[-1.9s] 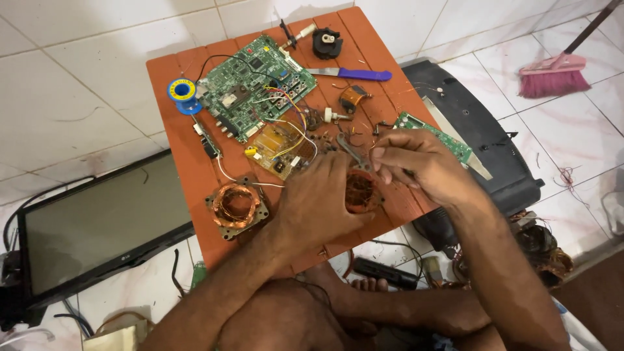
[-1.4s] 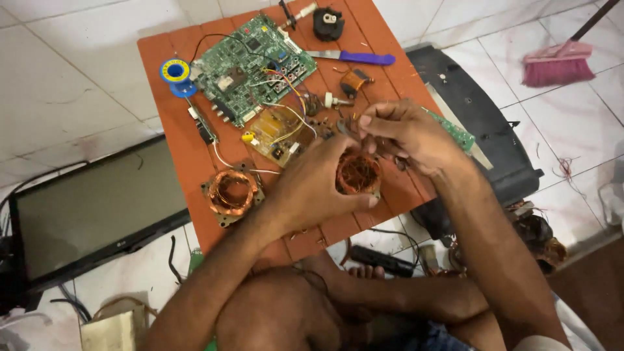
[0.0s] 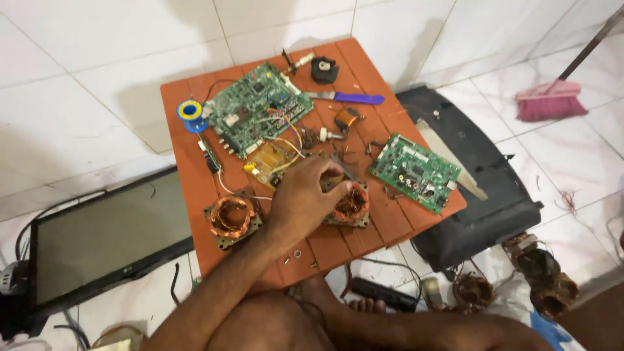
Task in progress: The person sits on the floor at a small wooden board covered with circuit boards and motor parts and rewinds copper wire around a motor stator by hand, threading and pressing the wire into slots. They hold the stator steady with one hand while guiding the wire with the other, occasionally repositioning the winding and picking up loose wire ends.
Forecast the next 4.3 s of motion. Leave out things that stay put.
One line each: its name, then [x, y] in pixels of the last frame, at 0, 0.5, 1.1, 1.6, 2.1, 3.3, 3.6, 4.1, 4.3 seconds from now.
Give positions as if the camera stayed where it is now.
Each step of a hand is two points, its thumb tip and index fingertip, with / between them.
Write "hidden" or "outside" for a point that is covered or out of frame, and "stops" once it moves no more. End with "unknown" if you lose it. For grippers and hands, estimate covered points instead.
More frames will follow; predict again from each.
thin copper wire strand: hidden hidden [350, 170] [339, 162] [337, 158] [349, 159] [346, 157] [343, 161] [348, 165]
left hand: [346, 186]/[340, 174] [345, 183]/[335, 185] [337, 175]/[330, 176] [332, 174]/[334, 166] [338, 176]/[336, 171] [336, 173]/[337, 167] stops

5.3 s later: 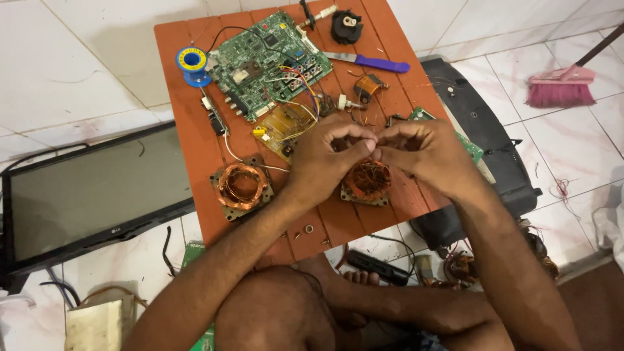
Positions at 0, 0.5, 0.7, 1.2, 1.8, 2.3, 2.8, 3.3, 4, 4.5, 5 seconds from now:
thin copper wire strand: [376, 146] [379, 146] [378, 146] [377, 142] [382, 152] [382, 153] [382, 156] [378, 160] [384, 155] [368, 154] [389, 148]
left hand: [373, 146]/[371, 138] [374, 146]/[373, 137] [373, 145]/[372, 137] [358, 138]/[360, 136] [354, 141]/[355, 142] [356, 142]/[356, 144] [358, 144]/[361, 145] [359, 148]/[365, 151] [361, 139]/[366, 140] [371, 134]/[372, 127] [385, 213]/[361, 154]
right hand: [378, 157]/[373, 150] [377, 156]/[375, 152] [382, 159]/[375, 157] [393, 148]/[385, 146] [409, 160]/[402, 156] [408, 165]/[400, 161] [398, 171]/[396, 161] [391, 170]/[390, 161] [402, 166]/[401, 156] [373, 162]/[367, 162] [395, 137]/[392, 140]

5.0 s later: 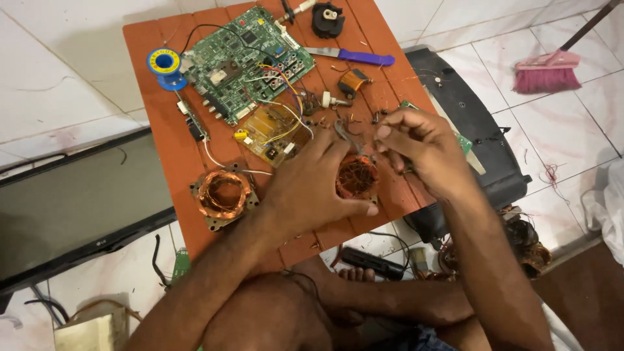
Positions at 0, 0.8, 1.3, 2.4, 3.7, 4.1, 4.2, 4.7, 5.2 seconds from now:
copper-wound motor stator: [356, 179] [350, 181] [345, 182] stops
thin copper wire strand: [375, 144] [375, 159] [389, 166] [490, 153] hidden hidden hidden [489, 213] [376, 189]
left hand: [375, 212]/[347, 152] [342, 205]/[362, 150] [350, 206]/[362, 156] [346, 188]/[346, 189] [344, 189]/[339, 193] [341, 188]/[336, 194] [340, 188]/[335, 194] [342, 185]/[339, 192] [343, 181]/[339, 186]
right hand: [381, 132]/[378, 135] [397, 130]/[394, 137] [420, 140]/[412, 146] [555, 137]/[545, 134] unknown

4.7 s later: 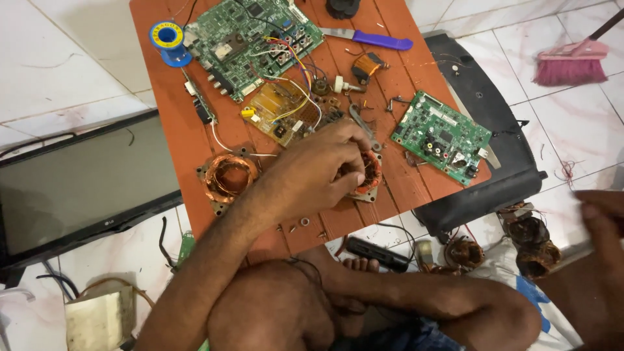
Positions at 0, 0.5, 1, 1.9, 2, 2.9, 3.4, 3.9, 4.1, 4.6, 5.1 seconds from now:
copper-wound motor stator: [359, 173] [357, 173] [354, 172] [346, 172] [346, 172] [346, 172] [354, 172] [352, 172] [353, 171] [359, 173] [364, 174]
thin copper wire strand: [507, 214] [390, 182] [405, 177] [392, 181] [394, 182] [387, 181] [377, 193] [373, 195] [372, 195] [368, 184] [370, 180]
left hand: [354, 177]/[350, 183] [356, 172]/[351, 177] [358, 164]/[363, 167] [374, 168]/[378, 167] [380, 174]/[382, 172] [365, 154]/[370, 152] [357, 158]/[349, 157] [354, 160]/[344, 165] [353, 159]/[341, 165] [355, 157]/[351, 154] [353, 157]/[354, 154]
right hand: [552, 236]/[560, 202] [413, 191]/[405, 181] [442, 195]/[434, 181] [453, 225]/[455, 193] [431, 214]/[439, 176] [406, 218]/[407, 215] [399, 226]/[399, 229] [396, 216]/[396, 222] [392, 213]/[392, 217] [383, 210]/[388, 213] [383, 202]/[388, 207]

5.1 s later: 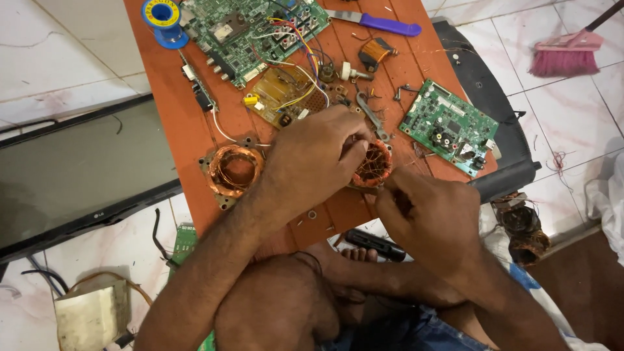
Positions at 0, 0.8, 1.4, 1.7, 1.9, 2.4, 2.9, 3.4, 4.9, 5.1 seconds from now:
copper-wound motor stator: [370, 163] [369, 163] [367, 163] [366, 165] [366, 166] [371, 167] [369, 180] [374, 193] [380, 228] [360, 188]
left hand: [357, 144]/[358, 142] [359, 148]/[349, 152] [370, 156]/[355, 157] [366, 143]/[359, 142] [368, 146]/[359, 145] [387, 157]/[370, 163] [418, 179]/[412, 167] [371, 162]/[375, 161] [455, 330]/[497, 239] [365, 188]/[371, 187]
right hand: [386, 193]/[392, 198] [381, 198]/[388, 202] [378, 197]/[382, 197] [377, 197]/[380, 195] [375, 195]/[382, 197] [372, 189]/[384, 197] [395, 184]/[402, 199] [396, 198]/[396, 180] [447, 333]/[416, 336] unknown

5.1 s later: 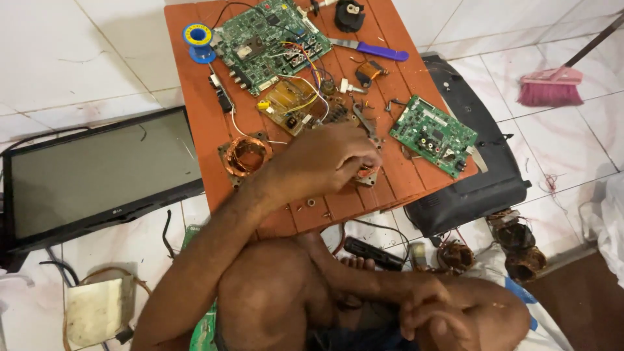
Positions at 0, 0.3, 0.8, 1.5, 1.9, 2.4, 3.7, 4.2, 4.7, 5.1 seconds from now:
thin copper wire strand: hidden hidden hidden [273, 207] [314, 278] [330, 270] hidden [456, 287] [453, 294] hidden
left hand: [365, 165]/[369, 165] [351, 163]/[370, 160] [355, 176]/[369, 171] [353, 178]/[368, 173] [353, 182]/[369, 170] [354, 181]/[361, 175] [364, 186]/[352, 176] [360, 184]/[352, 175] [354, 190]/[348, 178] [349, 184]/[348, 177]

